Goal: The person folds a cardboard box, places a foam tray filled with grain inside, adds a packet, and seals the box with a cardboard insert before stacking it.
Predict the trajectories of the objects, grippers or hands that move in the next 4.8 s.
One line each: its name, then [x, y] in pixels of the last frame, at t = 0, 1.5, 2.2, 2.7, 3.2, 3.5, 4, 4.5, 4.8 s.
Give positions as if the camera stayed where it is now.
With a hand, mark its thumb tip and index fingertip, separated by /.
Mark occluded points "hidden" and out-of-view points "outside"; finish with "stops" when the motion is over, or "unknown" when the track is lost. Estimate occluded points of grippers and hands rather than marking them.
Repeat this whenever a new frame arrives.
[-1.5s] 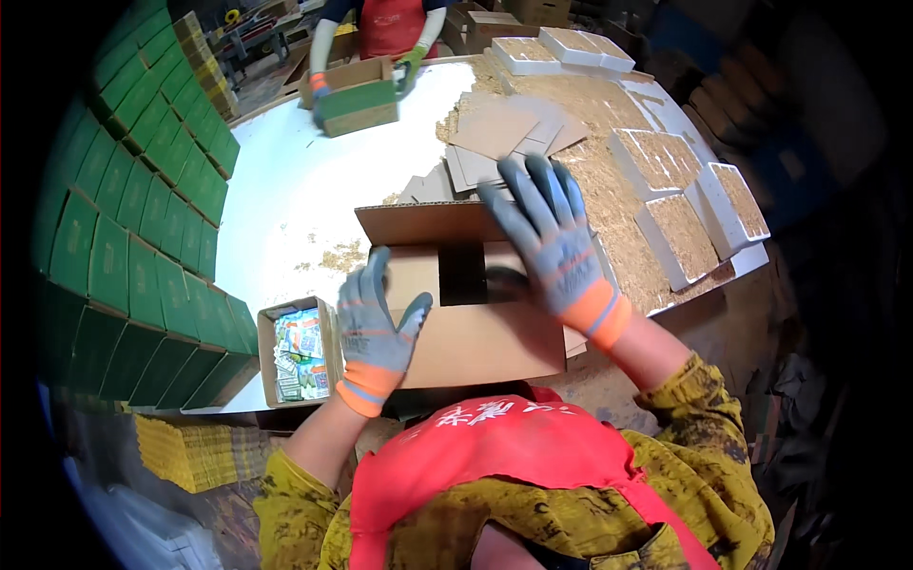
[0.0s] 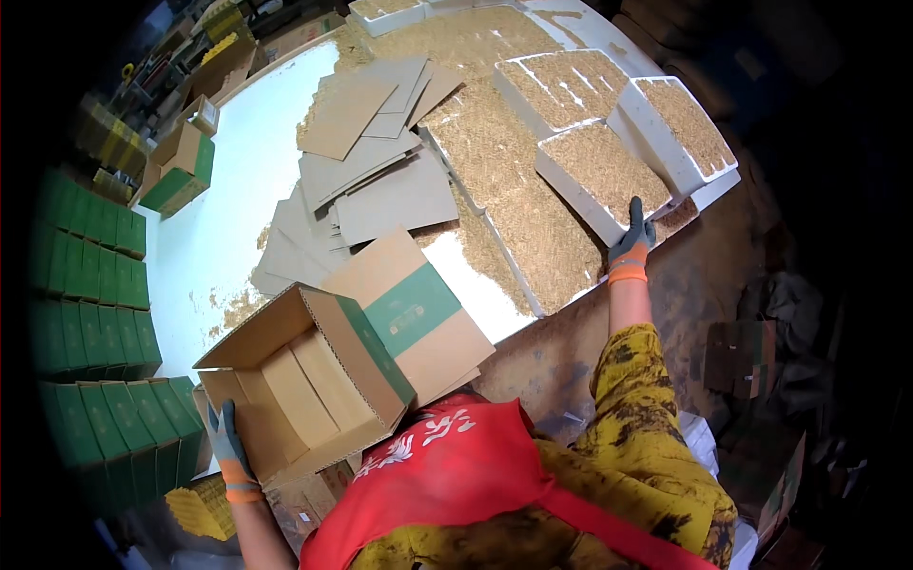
green and brown cardboard box: [307, 382] [305, 390] [305, 390] [320, 411] [309, 385] [301, 392] [320, 368] [258, 360] hidden
foam tray of grain: [603, 174] [279, 404] [278, 395] [278, 395] hidden hidden hidden hidden hidden
small printed packet: hidden [239, 412] [259, 403] hidden hidden hidden hidden hidden hidden
cardboard insert sheet: [397, 202] [397, 202] [370, 188] [254, 400] [309, 383] [314, 377] [329, 364] [274, 328] hidden
left hand: [225, 403]/[222, 389] [243, 412]/[229, 413] [253, 448]/[241, 413] [251, 432]/[228, 408] [221, 423]/[239, 395] [236, 429]/[228, 400] [281, 399]/[280, 382] [209, 432]/[201, 405] unknown
right hand: [632, 204]/[646, 217] [352, 372]/[365, 346] [424, 180]/[409, 171] [318, 418]/[291, 410] [370, 405]/[337, 417] [358, 394]/[331, 404] [360, 341]/[373, 295] [312, 309]/[299, 302] [88, 270]/[83, 263]

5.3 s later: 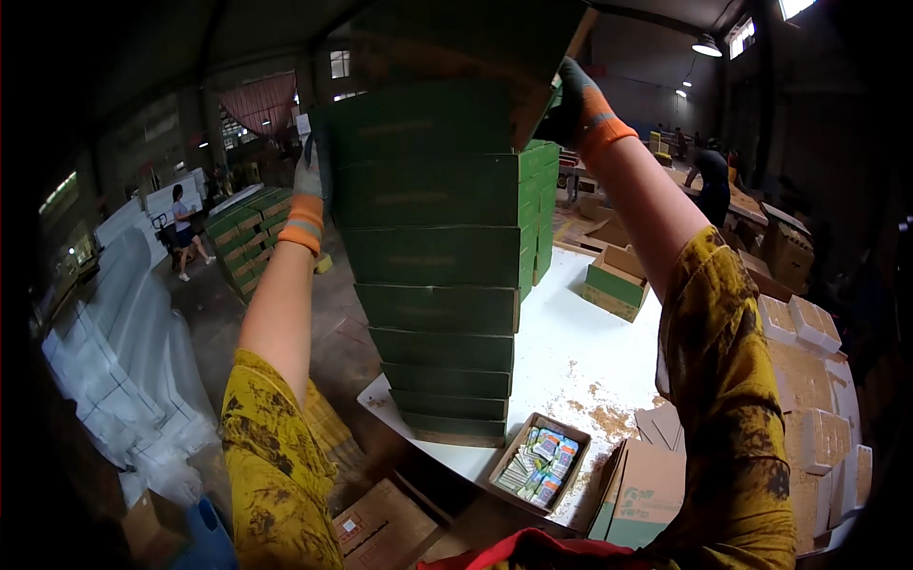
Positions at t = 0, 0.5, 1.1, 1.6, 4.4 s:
green and brown cardboard box: [464, 50] [414, 41] hidden hidden hidden
green and brown cardboard box: [645, 496] [645, 496] [645, 496] [655, 505] [692, 483]
left hand: [316, 135]/[327, 131] [318, 156]/[319, 162] [610, 480]/[597, 445] [636, 483]/[605, 463] [614, 439]/[641, 443]
right hand: [561, 48]/[533, 70] [502, 79]/[499, 82] [709, 468]/[723, 446] [748, 500]/[752, 491] [766, 513]/[765, 508]

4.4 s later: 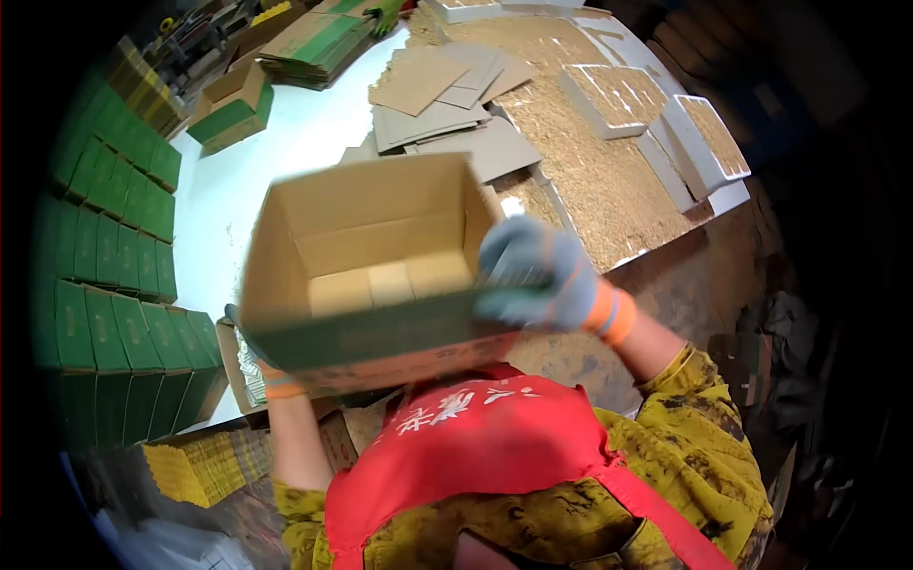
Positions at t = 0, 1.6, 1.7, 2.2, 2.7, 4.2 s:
green and brown cardboard box: [378, 278] [353, 325] [362, 327] [411, 279] stops
foam tray of grain: [596, 225] [452, 248] [446, 260] [440, 274] [436, 296] hidden
small printed packet: hidden hidden hidden [262, 317] [269, 340] hidden
cardboard insert sheet: [485, 150] [485, 150] [485, 150] [485, 150] [485, 150] [409, 285]
left hand: [236, 314]/[280, 280] [304, 271]/[309, 248] [311, 262]/[315, 242] [281, 310]/[261, 314] [257, 338]/[256, 345] [310, 314]/[312, 280]
right hand: [502, 298]/[503, 282] [527, 219]/[509, 174] [500, 225]/[485, 177] [476, 254]/[500, 234] [537, 172]/[518, 143] [465, 303]/[422, 295]

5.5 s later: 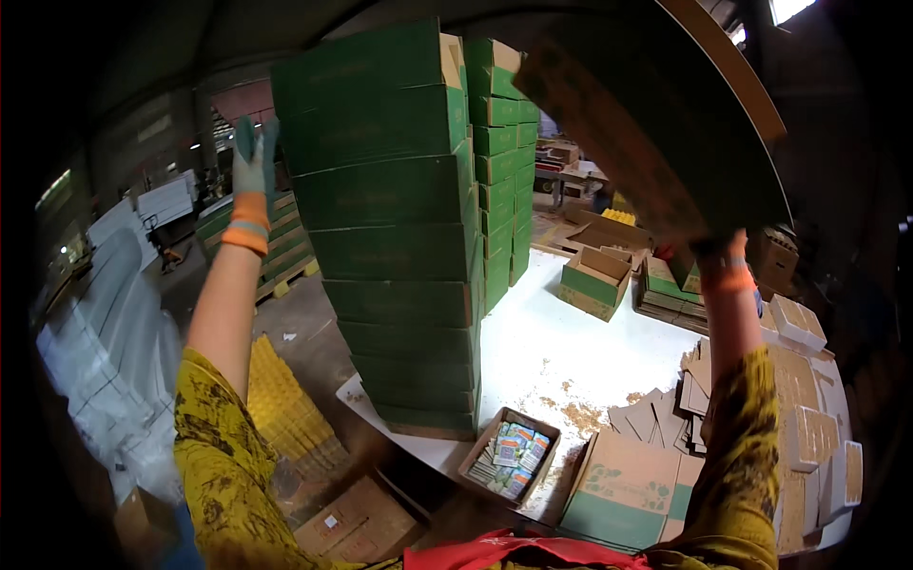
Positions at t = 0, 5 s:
green and brown cardboard box: [371, 64] [388, 118]
green and brown cardboard box: [656, 121] [394, 65]
stack of green boxes: [399, 264] [393, 238]
left hand: [259, 129]/[250, 117] [293, 117]/[298, 122]
right hand: [732, 180]/[703, 162] [422, 365]/[452, 337]

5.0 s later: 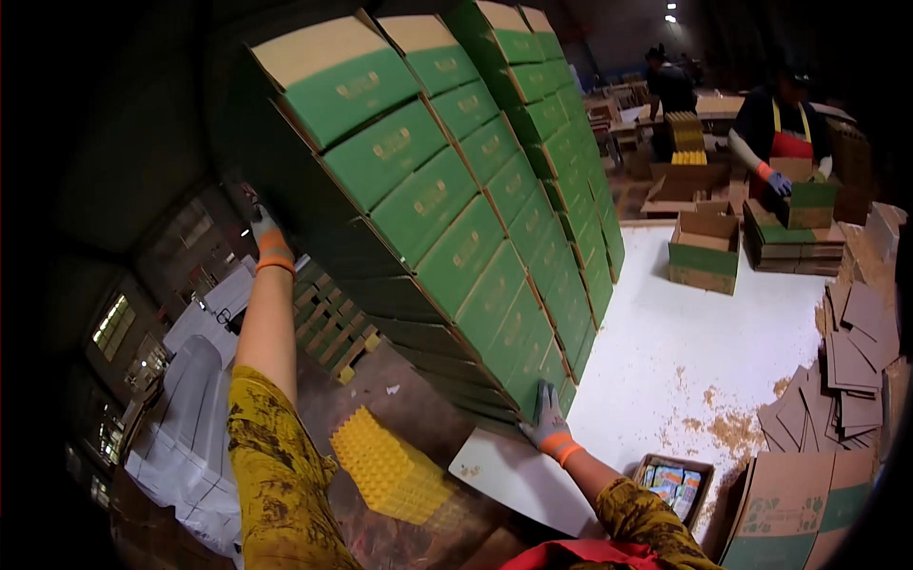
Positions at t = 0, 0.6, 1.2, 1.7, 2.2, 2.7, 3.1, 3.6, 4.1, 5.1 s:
green and brown cardboard box: [357, 154] [302, 171] [353, 144] [437, 111] [437, 111] hidden hidden hidden hidden hidden
green and brown cardboard box: [325, 83] [274, 88] [303, 45] outside outside hidden hidden hidden hidden hidden
green and brown cardboard box: [799, 510] [799, 510] [799, 510] [803, 495] hidden hidden hidden hidden hidden [784, 490]
stack of green boxes: [435, 292] [415, 300] [467, 347] stops
left hand: [257, 199]/[270, 201] [226, 224]/[222, 216] [715, 522]/[710, 501] [732, 498]/[705, 490] [825, 509]/[822, 493] [834, 490]/[827, 466] [856, 467]/[836, 461] [850, 478]/[836, 450] unknown
right hand: [523, 425]/[547, 382] [524, 455]/[543, 412] [786, 526]/[801, 499] [845, 459]/[854, 441] unknown

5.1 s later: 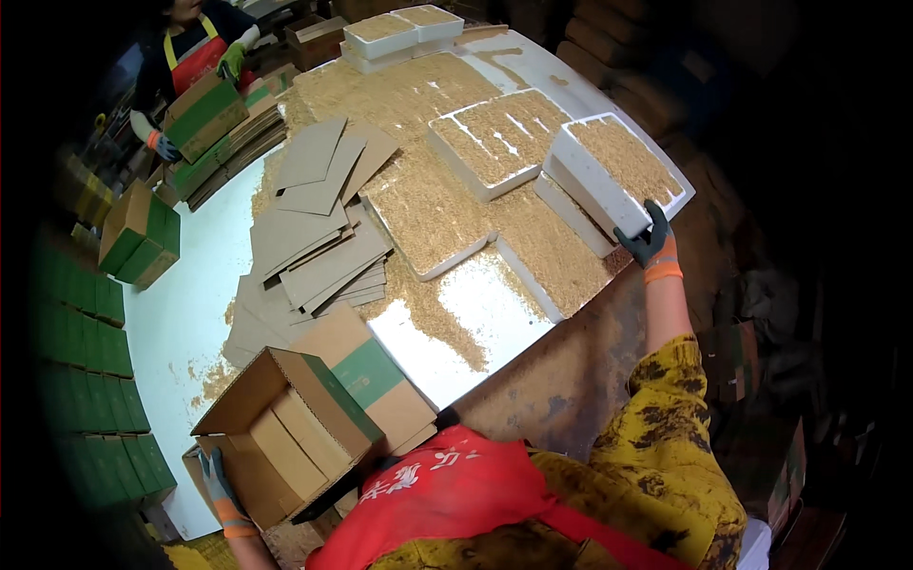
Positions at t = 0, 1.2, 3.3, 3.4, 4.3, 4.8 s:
green and brown cardboard box: [285, 435] [315, 469] [261, 458] [261, 458] [261, 458] [275, 443]
foam tray of grain: [618, 171] [254, 460] [287, 445] [287, 445] [287, 445] hidden
cardboard insert sheet: hidden hidden [292, 211] [284, 201] [216, 325] [274, 459]
left hand: [213, 452]/[209, 442] [215, 440]/[219, 424] [231, 530]/[229, 528] [230, 525]/[229, 524] [217, 478]/[208, 468] [232, 490]/[231, 465]
right hand: [619, 233]/[645, 203] [297, 453]/[282, 387] [322, 210]/[314, 207] [323, 200]/[314, 197] [266, 339]/[236, 328] [312, 460]/[297, 452]

